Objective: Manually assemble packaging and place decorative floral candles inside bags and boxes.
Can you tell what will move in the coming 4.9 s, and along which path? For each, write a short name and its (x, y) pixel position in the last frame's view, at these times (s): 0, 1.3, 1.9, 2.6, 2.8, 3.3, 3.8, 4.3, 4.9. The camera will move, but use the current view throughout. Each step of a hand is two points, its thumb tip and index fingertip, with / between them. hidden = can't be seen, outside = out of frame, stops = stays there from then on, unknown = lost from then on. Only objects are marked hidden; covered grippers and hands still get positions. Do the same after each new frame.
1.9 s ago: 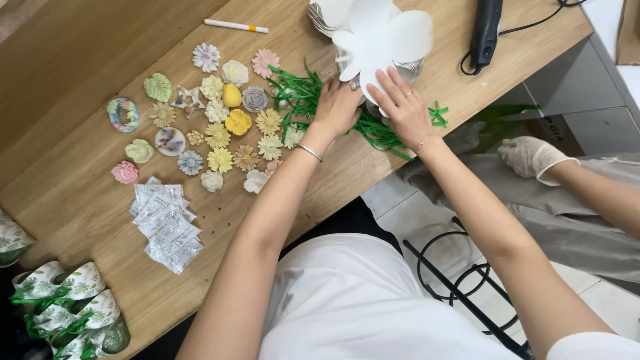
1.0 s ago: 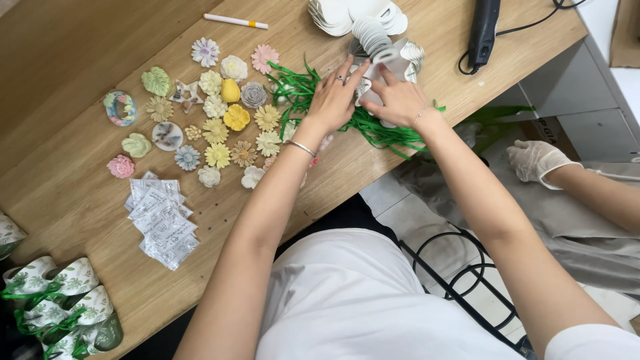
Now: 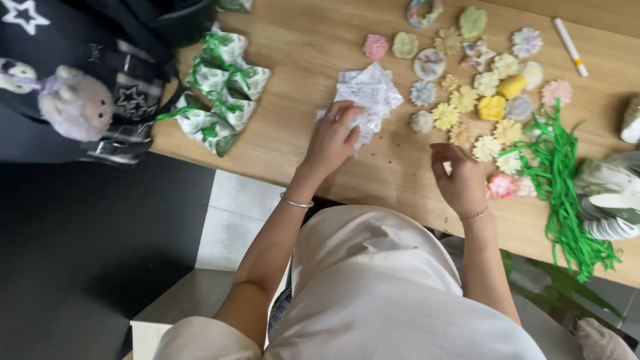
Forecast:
leaf-print paper gift box: (247, 83) (397, 160) (394, 163) (401, 155) (402, 153) (410, 147) (445, 151) (448, 151) (451, 150)
green ribbon: (236, 72) (398, 155) (410, 148) (411, 146) (411, 146) (469, 177) (508, 207) (561, 207) hidden
left hand: (357, 129)/(360, 109) (390, 156)/(390, 147) (395, 149)/(389, 148) (404, 167)/(401, 156) (404, 162)/(399, 153) (426, 166)/(410, 121) (542, 218)/(536, 217) (574, 162)/(578, 157) (430, 157)/(428, 141)
right hand: (439, 158)/(437, 146) (417, 149)/(418, 141) (419, 163)/(423, 157) (412, 159)/(418, 156) (410, 159)/(418, 156) (508, 167)/(505, 165) (572, 218)/(574, 216) (612, 250)/(622, 251) (503, 186)/(506, 179)

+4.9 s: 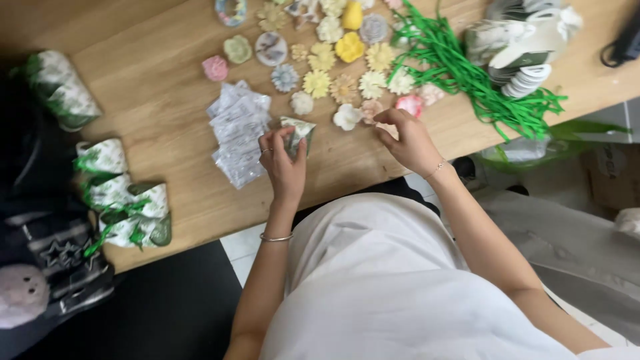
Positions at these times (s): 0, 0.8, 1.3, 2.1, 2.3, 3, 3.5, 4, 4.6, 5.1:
leaf-print paper gift box: (297, 136) (279, 152) (272, 163) (275, 161) (283, 160) (262, 181) stops
printed clear plastic bag: hidden hidden hidden (293, 143) (292, 141) (294, 145) (291, 133) (269, 116) (279, 135) (273, 127)
dusty pink flower candle: hidden hidden hidden (294, 146) (295, 147) (291, 145) (295, 137) (274, 123) (282, 133) (274, 131)
left hand: (304, 141)/(291, 130) (288, 144)/(280, 149) (285, 158)/(282, 157) (297, 155)/(277, 138) (302, 158)/(274, 133) (296, 148)/(274, 140) (283, 141)/(282, 124) (268, 127)/(254, 108) (259, 144)/(260, 119) (252, 141)/(226, 114)
right hand: (377, 128)/(379, 119) (300, 126)/(309, 125) (296, 151)/(293, 130) (318, 127)/(314, 122) (336, 126)/(333, 119) (308, 141)/(312, 139) (318, 103)/(306, 100) (305, 124)/(294, 108) (321, 114)/(312, 115) (317, 125)/(315, 120)

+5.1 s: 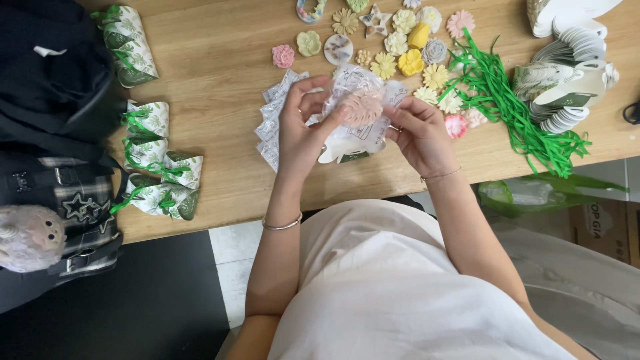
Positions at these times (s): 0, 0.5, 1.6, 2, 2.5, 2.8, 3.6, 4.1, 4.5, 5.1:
printed clear plastic bag: (360, 104) (362, 166) (363, 125) (324, 111) (318, 130) (316, 134) (314, 138) (292, 145) (297, 144) (326, 151)
dusty pink flower candle: (360, 108) (364, 163) (366, 126) (408, 86) (420, 92) (418, 95) (382, 101) (342, 71) (327, 80) (325, 75)
left hand: (345, 111)/(326, 81) (367, 153)/(384, 112) (350, 128)/(349, 129) (307, 113)/(306, 106) (301, 131)/(300, 124) (298, 134)/(297, 130) (300, 135)/(297, 130) (274, 152)/(260, 129) (278, 167)/(281, 132) (318, 144)/(282, 105)
right hand: (396, 111)/(395, 107) (391, 148)/(369, 121) (380, 124)/(370, 115) (427, 83)/(408, 74) (433, 72)/(414, 56) (435, 61)/(392, 48) (390, 107)/(388, 74) (341, 72)/(344, 58) (329, 79)/(335, 74) (333, 141)/(328, 120)

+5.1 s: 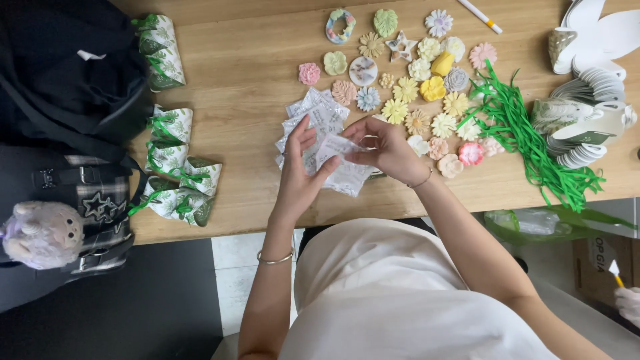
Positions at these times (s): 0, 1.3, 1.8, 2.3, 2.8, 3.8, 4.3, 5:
leaf-print paper gift box: (376, 172) (376, 172) (376, 172) (376, 172) (376, 172) (499, 112) (629, 104) (603, 127)
printed clear plastic bag: (344, 165) (354, 170) (356, 174) (339, 175) (309, 150) (302, 156) (303, 163) (303, 163)
left hand: (338, 158)/(306, 118) (341, 162)/(344, 140) (340, 172)/(332, 161) (316, 159)/(315, 158) (285, 145)/(284, 143) (340, 180)/(329, 151) (436, 128)/(436, 113) (585, 138)/(620, 104)
right hand: (350, 156)/(347, 135) (379, 142)/(379, 115) (366, 163)/(364, 151) (358, 156)/(364, 160) (395, 132)/(390, 134) (488, 180)/(479, 156) (607, 147)/(607, 134) (560, 160)/(573, 152)

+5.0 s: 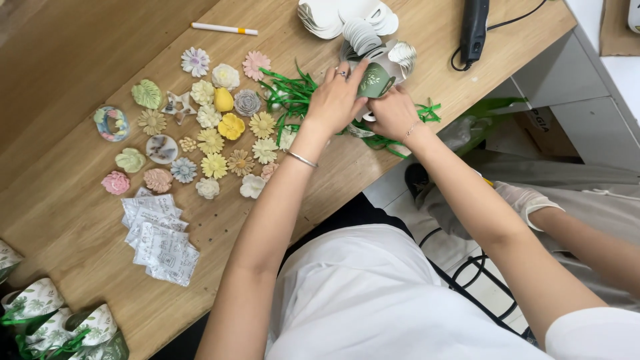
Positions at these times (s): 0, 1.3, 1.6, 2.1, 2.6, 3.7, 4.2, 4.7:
leaf-print paper gift box: (378, 76) (393, 67) stops
leaf-print paper gift box: (8, 260) (8, 260) (8, 260) (22, 241) (56, 229) (239, 231) stops
green ribbon: outside outside outside hidden hidden (236, 228) (237, 234) (239, 228)
left hand: (363, 100)/(364, 59) (178, 250)/(176, 244) (34, 292)/(10, 286) (15, 226)/(11, 225) (28, 231)/(21, 220) (252, 245)/(218, 219) (253, 247)/(224, 220) (252, 245)/(225, 220)
right hand: (369, 121)/(372, 109) (200, 270)/(185, 257) (177, 292)/(169, 283) (173, 294)/(168, 285) (169, 285)/(162, 274) (250, 210)/(244, 204) (250, 228)/(244, 225) (252, 218)/(250, 214)

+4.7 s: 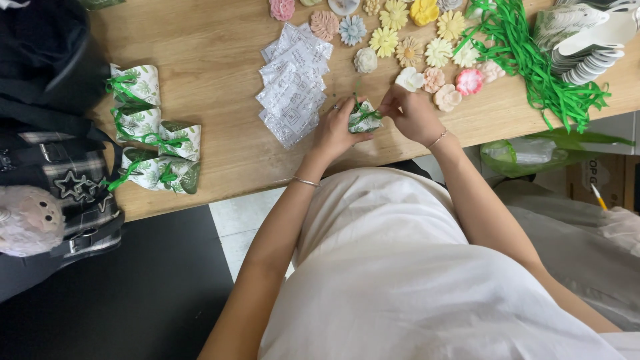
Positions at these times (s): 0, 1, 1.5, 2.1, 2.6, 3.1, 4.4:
leaf-print paper gift box: (364, 118) (359, 108) (360, 107) (366, 103) (375, 107) (375, 107) (363, 106)
green ribbon: (367, 114) (365, 90) (365, 87) (375, 91) (434, 121) (530, 76) hidden
left hand: (372, 137)/(362, 98) (369, 119)/(355, 94) (366, 119)/(354, 97) (375, 115)/(356, 102) (469, 111)/(467, 89) (511, 42)/(495, 36) (361, 106)/(349, 105)
right hand: (386, 111)/(386, 107) (363, 99)/(367, 92) (365, 103)/(369, 100) (400, 83)/(396, 83) (457, 97)/(455, 93) (581, 108)/(584, 108) (372, 97)/(375, 95)

